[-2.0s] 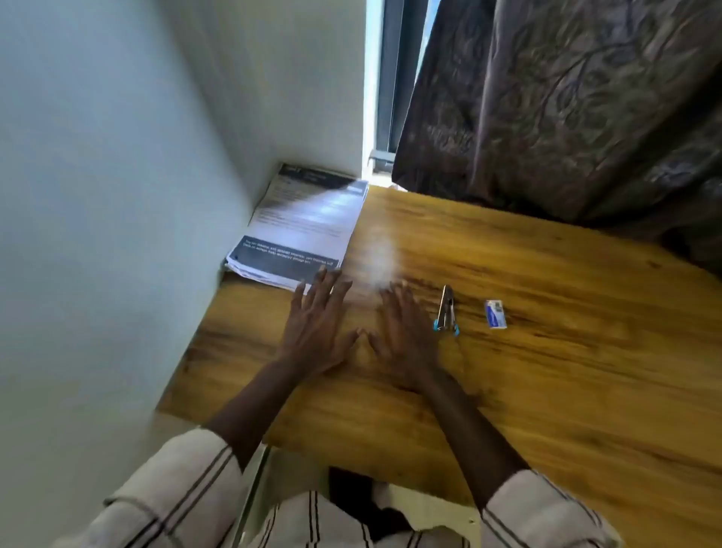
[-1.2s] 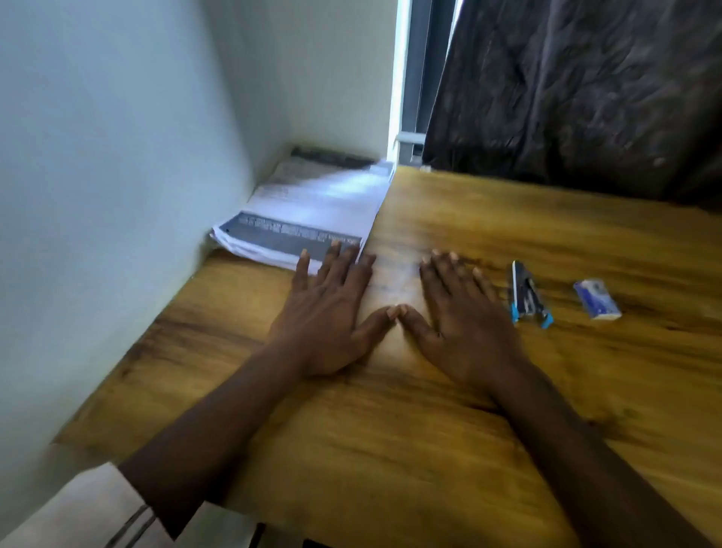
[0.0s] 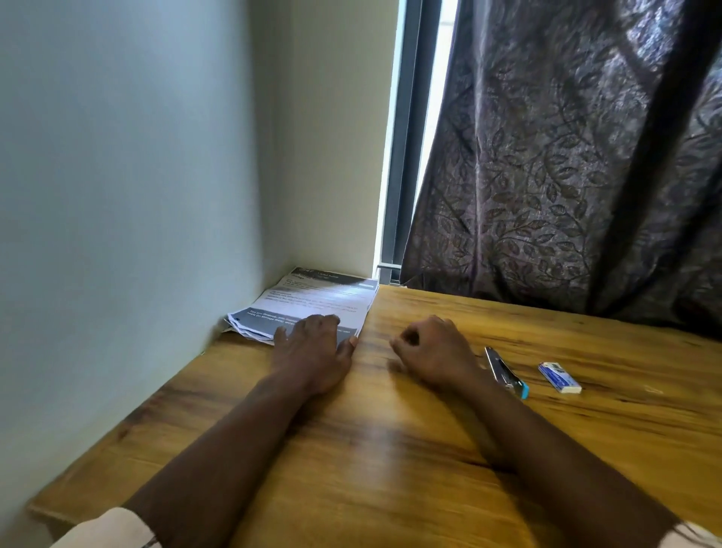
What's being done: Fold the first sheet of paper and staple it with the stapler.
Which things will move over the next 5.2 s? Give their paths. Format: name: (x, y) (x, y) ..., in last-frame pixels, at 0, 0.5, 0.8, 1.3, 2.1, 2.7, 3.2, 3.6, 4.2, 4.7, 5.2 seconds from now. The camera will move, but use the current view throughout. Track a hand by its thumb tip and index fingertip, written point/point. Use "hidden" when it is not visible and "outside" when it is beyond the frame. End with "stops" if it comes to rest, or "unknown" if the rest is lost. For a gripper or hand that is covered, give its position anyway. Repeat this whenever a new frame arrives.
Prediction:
printed paper sheet: (310, 303) (305, 305) (318, 301) (340, 303) (425, 393) (407, 416) (409, 407) (409, 413) (416, 420) (409, 421) (403, 418)
left hand: (355, 334)/(338, 317) (354, 344)/(335, 326) (352, 329)/(324, 307) (347, 308)/(314, 268) (377, 422)/(378, 408) (401, 426)/(385, 417) (424, 416)/(402, 358) (405, 394)/(393, 336) (406, 426)/(382, 430) (329, 413)/(308, 424) (389, 385)/(400, 369)
right hand: (390, 338)/(404, 352) (340, 299)/(372, 296) (364, 289)/(372, 288) (374, 266)/(373, 258) (487, 411)/(487, 416) (415, 397)/(416, 364) (418, 394)/(418, 360) (416, 392)/(418, 360) (416, 392)/(419, 362) (417, 394)/(418, 365) (393, 400)/(405, 369)

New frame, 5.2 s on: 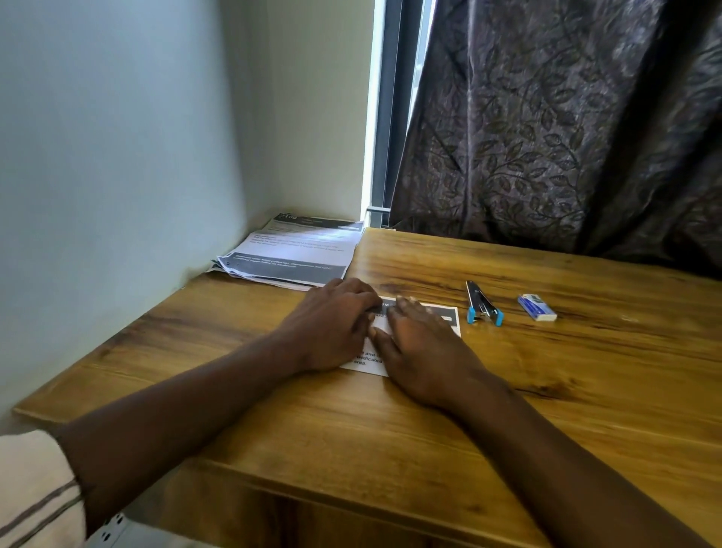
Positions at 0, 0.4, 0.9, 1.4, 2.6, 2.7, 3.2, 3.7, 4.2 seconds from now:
printed paper sheet: (376, 337) (382, 341) (389, 350) (360, 327) (360, 327) (360, 327) (356, 337) (372, 350) (366, 349)
metal stapler with blue tips: (482, 304) (482, 304) (480, 297) (446, 274) (351, 268) (352, 268) (322, 253) (290, 273) (289, 279)
left hand: (368, 314)/(381, 301) (375, 316)/(384, 300) (398, 331)/(399, 305) (397, 304)/(397, 250) (352, 275)/(357, 263) (353, 275)/(361, 263) (335, 255)/(325, 247) (302, 285)/(300, 275) (304, 292)/(301, 277)
right hand: (370, 327)/(386, 301) (424, 348)/(442, 313) (468, 294)/(489, 271) (451, 279)/(452, 253) (367, 258)/(362, 259) (368, 257)/(361, 258) (334, 282)/(348, 270) (322, 314)/(349, 288) (326, 307)/(349, 283)

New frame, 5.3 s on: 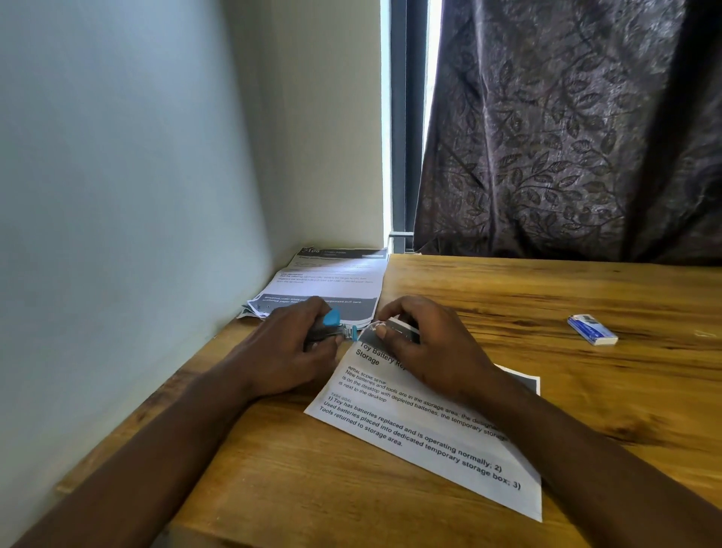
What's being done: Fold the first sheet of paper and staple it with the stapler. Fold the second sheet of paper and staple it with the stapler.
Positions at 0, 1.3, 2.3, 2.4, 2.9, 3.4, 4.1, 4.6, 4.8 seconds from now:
printed paper sheet: (420, 414) (423, 420) (424, 411) (430, 403) (481, 373) (479, 254) (514, 284) stops
metal stapler with blue tips: (329, 327) (337, 339) (326, 326) (328, 336) (325, 359) stops
left hand: (340, 337)/(328, 331) (343, 335)/(355, 319) (338, 327)/(346, 324) (345, 337)/(343, 327) (399, 320)/(397, 305) (398, 251)/(404, 257) (462, 276)/(447, 269) (381, 284)/(366, 277) (334, 304)/(321, 282)
right hand: (378, 325)/(378, 316) (374, 340)/(355, 329) (393, 321)/(372, 287) (397, 319)/(378, 283) (441, 278)/(429, 239) (513, 299)/(515, 259) (495, 330)/(511, 306) (467, 332)/(467, 305) (415, 317)/(421, 310)

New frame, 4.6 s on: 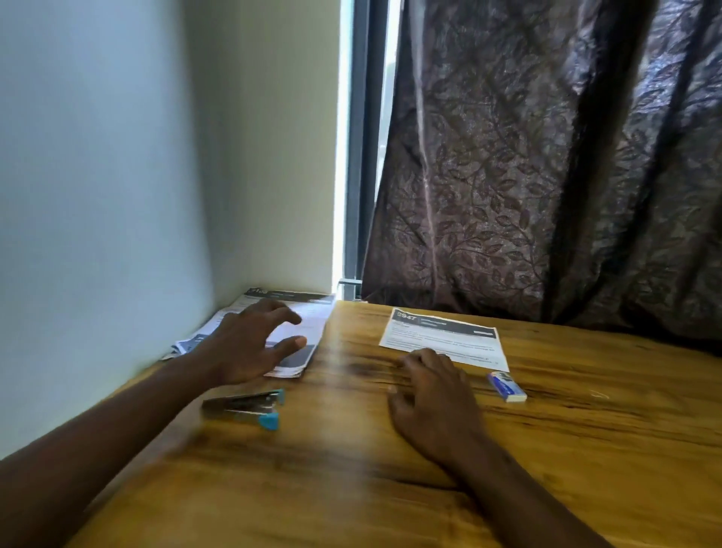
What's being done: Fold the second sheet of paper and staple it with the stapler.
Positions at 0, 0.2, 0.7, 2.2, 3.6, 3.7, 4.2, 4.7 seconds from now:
printed paper sheet: (296, 322) (296, 322) (287, 331) (370, 314) (386, 412) (386, 410) (397, 409) (412, 420)
left hand: (308, 335)/(300, 325) (263, 351)/(256, 327) (265, 358)/(260, 338) (286, 328)/(286, 318) (397, 428)/(387, 372) (393, 423)/(380, 368) (381, 427)/(382, 404) (379, 434)/(384, 406)
right hand: (390, 386)/(393, 358) (342, 369)/(351, 362) (305, 314)/(334, 318) (437, 278)/(414, 289) (395, 408)/(404, 375) (395, 407)/(404, 375) (390, 456)/(385, 406) (500, 489)/(471, 432)

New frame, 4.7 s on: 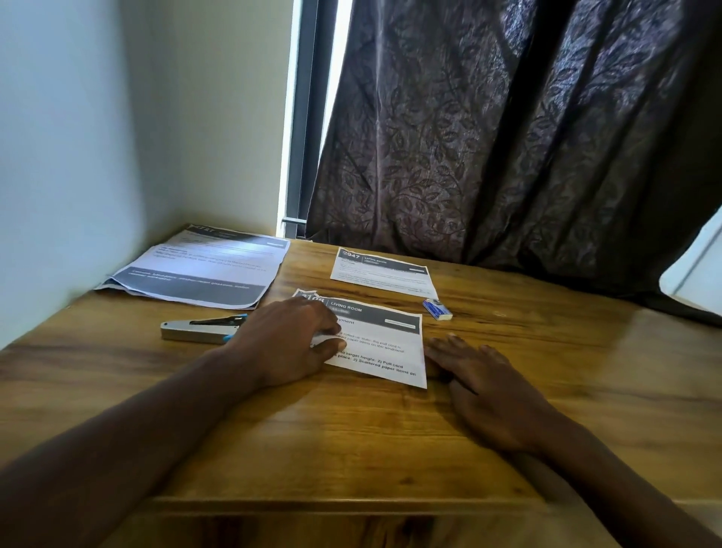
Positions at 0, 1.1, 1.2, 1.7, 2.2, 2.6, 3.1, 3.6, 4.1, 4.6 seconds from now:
printed paper sheet: (361, 339) (344, 344) (344, 343) (338, 339) (333, 337) (332, 340) (334, 339) (332, 339) (336, 334) (352, 319)
metal stapler with blue tips: (201, 330) (236, 308) (241, 286) (257, 260) (256, 284) (267, 291) (265, 297) (265, 297) (259, 290) hidden
left hand: (346, 341)/(346, 322) (244, 320)/(239, 304) (252, 301)/(249, 284) (270, 262)/(263, 274) (271, 290)/(267, 287) (275, 288)/(273, 292) (280, 299)/(281, 296) (280, 298)/(283, 298) (267, 295)/(255, 287) (303, 282)/(298, 283)
right hand: (439, 372)/(418, 337) (306, 292)/(319, 293) (309, 288)/(322, 285) (305, 279)/(307, 278) (302, 287)/(292, 264) (294, 284)/(286, 266) (299, 283)/(289, 267) (297, 283)/(289, 268) (307, 270)/(299, 263) (341, 242)/(335, 227)

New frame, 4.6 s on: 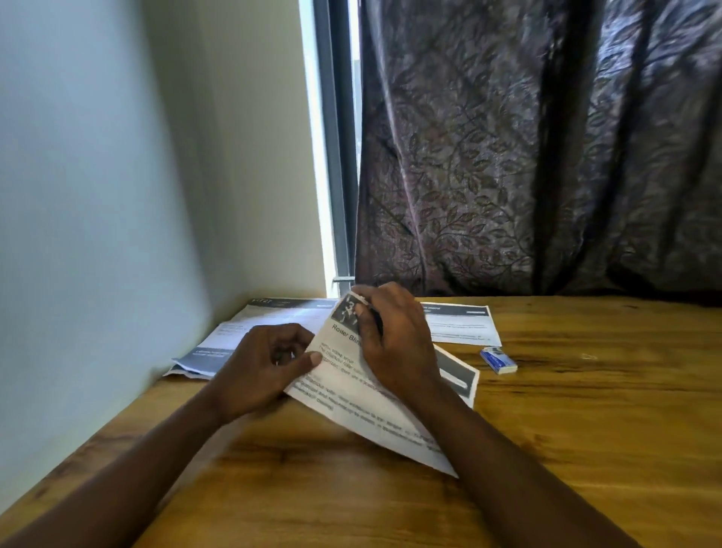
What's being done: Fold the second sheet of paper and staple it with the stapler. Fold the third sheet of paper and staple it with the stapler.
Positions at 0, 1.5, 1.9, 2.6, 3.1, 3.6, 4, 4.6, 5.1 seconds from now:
printed paper sheet: (378, 390) (430, 317) (436, 320) stops
printed paper sheet: (250, 324) (250, 324) (250, 324) (285, 330) (277, 332) (261, 330) (240, 330) (216, 309) (239, 297)
left hand: (324, 354)/(323, 353) (395, 329)/(389, 313) (381, 293)/(375, 282) (278, 336)/(260, 329) (283, 340)/(250, 319) (278, 340)/(247, 330) (278, 334)/(242, 318) (276, 313)/(239, 277) (289, 296)/(289, 288)
right hand: (362, 304)/(356, 289) (466, 329)/(486, 326) (382, 330)/(395, 309) (351, 364)/(362, 339) (349, 364)/(360, 340) (331, 323)/(342, 332) (308, 310)/(327, 309) (308, 264)/(312, 256) (385, 254)/(391, 232)

